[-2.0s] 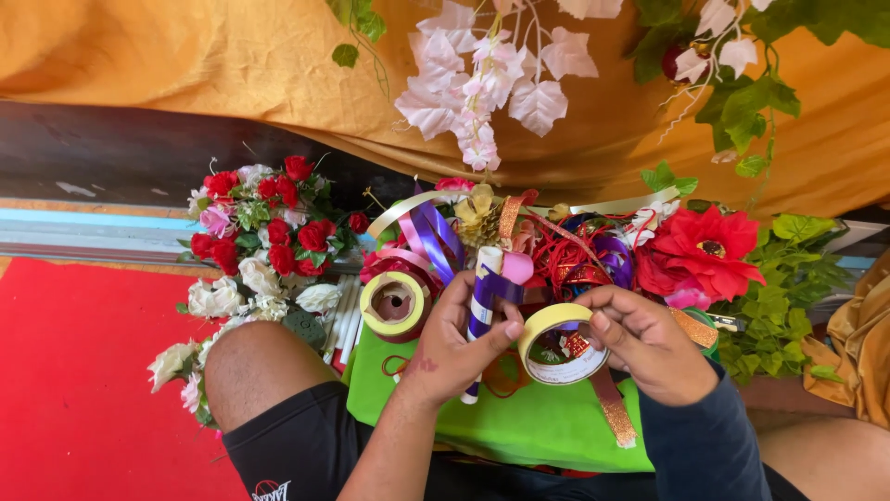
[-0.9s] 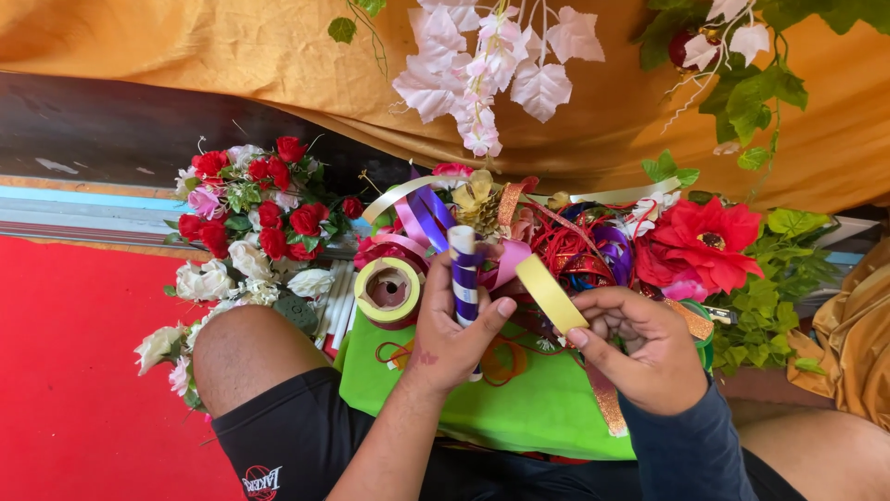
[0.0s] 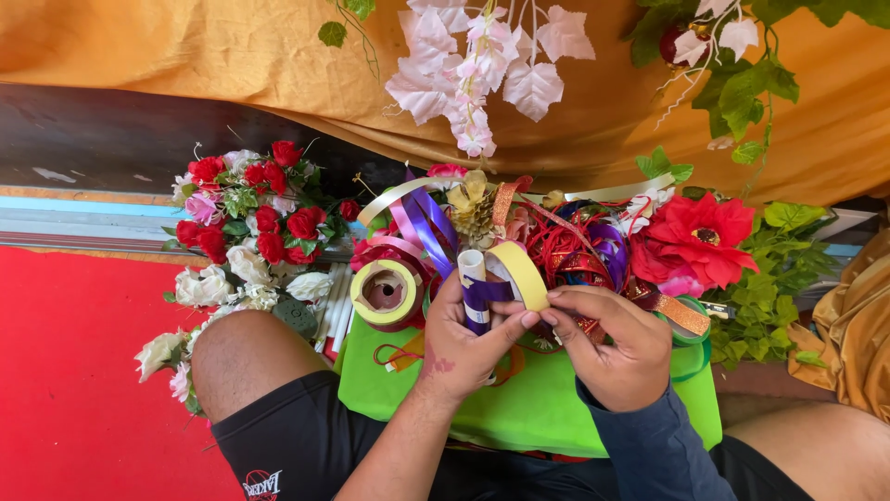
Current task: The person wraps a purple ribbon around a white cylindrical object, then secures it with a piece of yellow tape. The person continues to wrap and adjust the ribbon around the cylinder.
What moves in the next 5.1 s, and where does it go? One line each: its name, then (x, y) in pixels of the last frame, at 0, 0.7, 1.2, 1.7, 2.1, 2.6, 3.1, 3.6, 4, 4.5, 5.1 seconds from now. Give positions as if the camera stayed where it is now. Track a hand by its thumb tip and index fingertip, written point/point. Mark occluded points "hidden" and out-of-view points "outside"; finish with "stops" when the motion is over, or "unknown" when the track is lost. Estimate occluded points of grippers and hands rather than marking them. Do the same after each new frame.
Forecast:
white cylindrical tube: (476, 292) (472, 298) (473, 298) (481, 300) (476, 295) (473, 295) (484, 299) (489, 303) stops
purple satin ribbon: (484, 294) (480, 301) (480, 299) (486, 291) (483, 291) (479, 291) (485, 302) (488, 313) (487, 303) (488, 304) (494, 300)
left hand: (532, 314)/(507, 271) (531, 317)/(506, 286) (530, 317)/(509, 299) (531, 313)/(505, 284) (528, 310)/(499, 283) (524, 312)/(501, 273) (539, 321)/(507, 288) stops
right hand: (545, 315)/(554, 302) (543, 312)/(551, 309) (545, 312)/(557, 300) (556, 318)/(554, 306) (541, 312)/(544, 298) (540, 315)/(540, 310) (548, 309)/(560, 287) (556, 291)/(552, 294) (545, 310)/(546, 312) (546, 307)/(551, 300) (570, 304)/(574, 299)

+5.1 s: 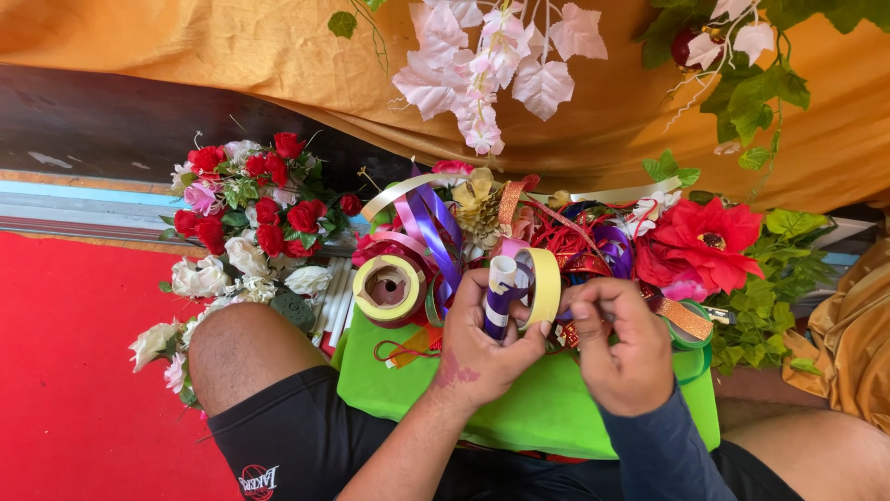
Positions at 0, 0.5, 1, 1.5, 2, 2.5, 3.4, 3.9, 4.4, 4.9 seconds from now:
white cylindrical tube: (498, 299) (481, 288) (453, 276) (473, 291) (474, 289) (488, 295) (524, 300) (522, 304) (527, 308) (531, 308)
purple satin ribbon: (499, 299) (484, 285) (462, 272) (483, 287) (482, 287) (494, 295) (517, 308) (518, 307) (524, 310) (528, 311)
yellow tape roll: (537, 288) (563, 304) (509, 365) (520, 365) stops
left hand: (544, 324)/(515, 288) (526, 323)/(491, 265) (472, 290)/(461, 257) (534, 317)/(509, 277) (531, 312)/(506, 279) (541, 322)/(519, 280) (522, 312)/(534, 301) (541, 311)/(529, 292) (546, 313)/(533, 286) (548, 313)/(541, 286)
right hand: (578, 305)/(581, 301) (583, 349)/(633, 286) (498, 403)/(496, 352) (555, 336)/(545, 313) (548, 318)/(549, 289) (552, 311)/(554, 308) (546, 318)/(575, 306) (570, 305)/(570, 305) (560, 305)/(561, 302) (560, 304)/(566, 306)

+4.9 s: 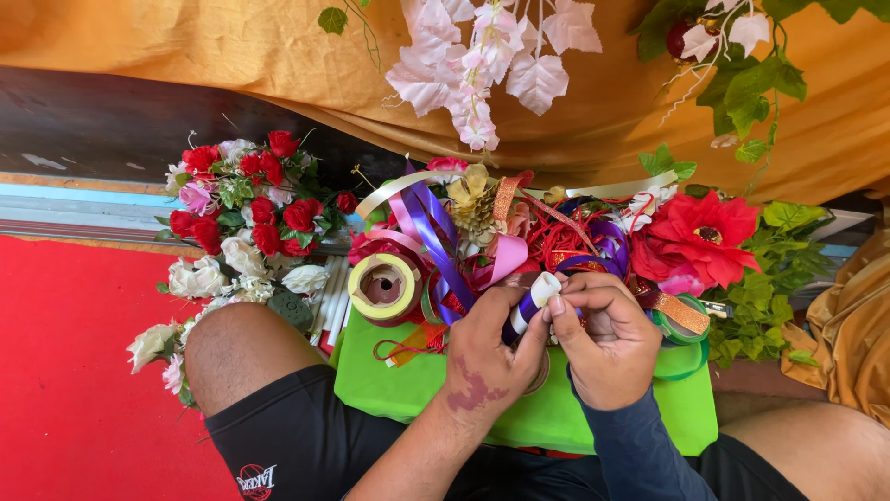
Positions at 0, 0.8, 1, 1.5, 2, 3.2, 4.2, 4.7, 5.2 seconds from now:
white cylindrical tube: (528, 306) (526, 316) (527, 314) (519, 313) (514, 303) (512, 343) (538, 296) (533, 290) (528, 321)
purple satin ribbon: (526, 309) (525, 320) (527, 320) (529, 324) (525, 316) (520, 331) (540, 295) (536, 289) (536, 307)
left hand: (545, 311)/(537, 284) (540, 320)/(533, 321) (534, 308)/(537, 320) (529, 304)/(530, 325) (517, 298)/(525, 302) (514, 303)/(528, 293) (538, 312)/(538, 297) (519, 302)/(526, 291) (517, 311)/(534, 311)
right hand: (557, 301)/(564, 303) (553, 311)/(552, 304) (555, 306)/(549, 297) (549, 306)/(538, 298) (535, 323)/(552, 294) (528, 323)/(530, 318) (550, 303)/(559, 313) (544, 305)/(543, 308) (540, 319)/(540, 323)

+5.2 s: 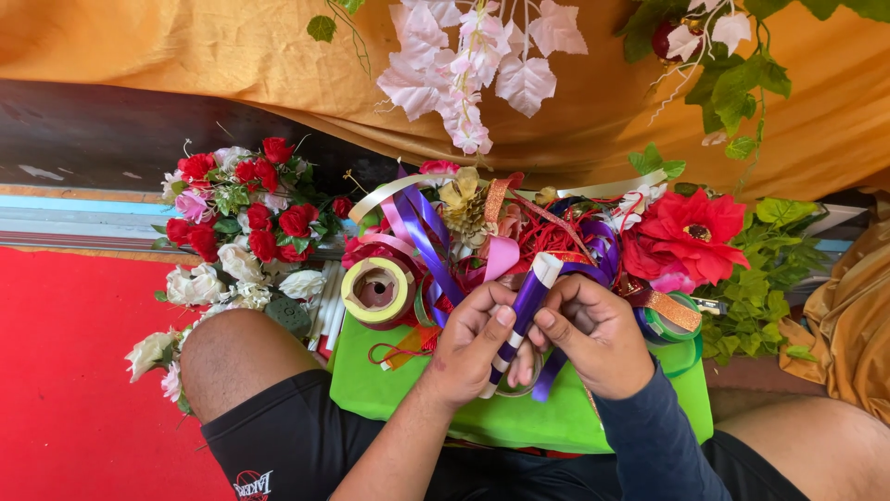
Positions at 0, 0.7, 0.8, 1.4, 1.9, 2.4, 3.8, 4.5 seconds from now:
white cylindrical tube: (520, 320) (537, 286) (524, 279) (519, 296) (545, 278) (525, 269) (551, 259) (554, 258)
purple satin ribbon: (527, 306) (536, 288) (524, 283) (521, 295) (543, 281) (525, 273) (544, 269) (551, 262)
left hand: (509, 310)/(527, 310) (508, 295)/(531, 322) (497, 291)/(526, 316) (497, 292)/(515, 309) (509, 289)/(534, 317) (495, 283)/(528, 312) (519, 298)/(523, 291) (517, 301)/(534, 312)
right hand: (531, 318)/(531, 322) (532, 298)/(540, 304) (536, 299)/(538, 309) (528, 312)/(533, 307) (538, 298)/(536, 304) (532, 298)/(529, 302) (540, 299)/(548, 309) (547, 297)/(552, 301)

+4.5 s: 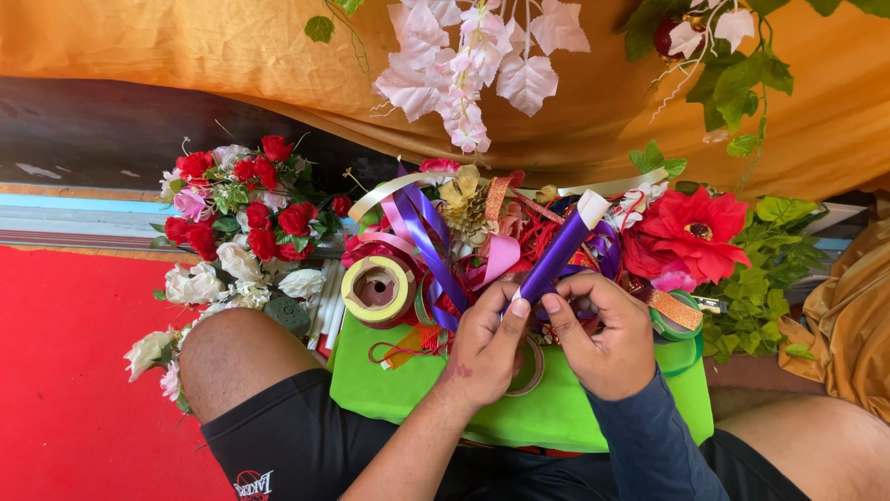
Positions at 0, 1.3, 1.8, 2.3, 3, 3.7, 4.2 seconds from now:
white cylindrical tube: (555, 257) (548, 290) (550, 262) (533, 265) (533, 261) (539, 287) (558, 258)
purple satin ribbon: (552, 262) (548, 290) (549, 265) (533, 268) (533, 265) (539, 289) (557, 260)
left hand: (517, 301)/(535, 312) (514, 315)/(544, 347) (520, 302)/(529, 315) (510, 292)/(515, 309) (511, 292)/(526, 305) (507, 301)/(530, 347) (511, 297)/(534, 311)
right hand: (548, 297)/(553, 301) (538, 324)/(535, 305) (536, 305)/(544, 304) (533, 312)/(547, 321) (534, 306)/(543, 315) (519, 326)/(514, 311) (531, 300)/(539, 311)

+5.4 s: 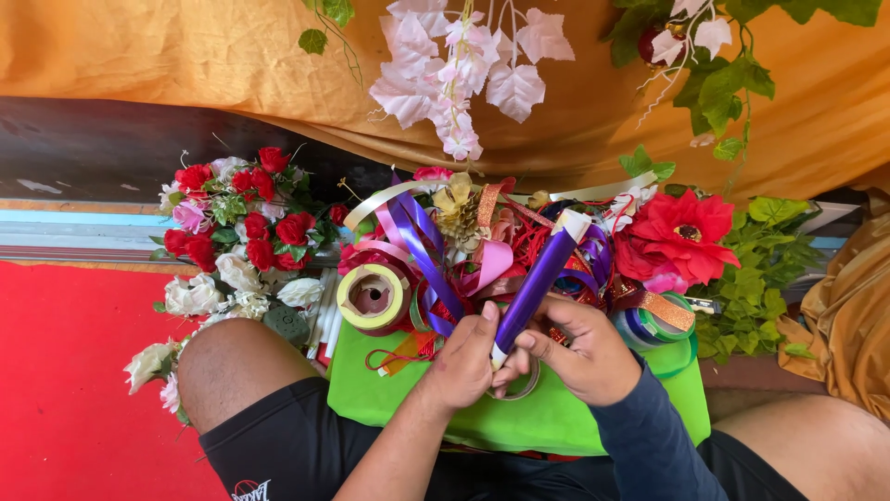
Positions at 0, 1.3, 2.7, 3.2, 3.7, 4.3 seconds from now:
white cylindrical tube: (538, 288) (549, 243) (570, 262) (557, 253) (573, 253) (570, 267)
purple satin ribbon: (538, 288) (546, 252) (569, 265) (555, 259) (570, 257) (568, 271)
left hand: (490, 306)/(525, 362) (500, 308)/(533, 319) (531, 325)/(545, 338) (520, 315)/(538, 331) (529, 323)/(538, 338) (536, 345)/(533, 332)
right hand: (516, 335)/(505, 329) (536, 312)/(541, 317) (514, 326)/(523, 326) (515, 322)/(517, 322) (521, 323)/(526, 327) (545, 326)/(530, 311)

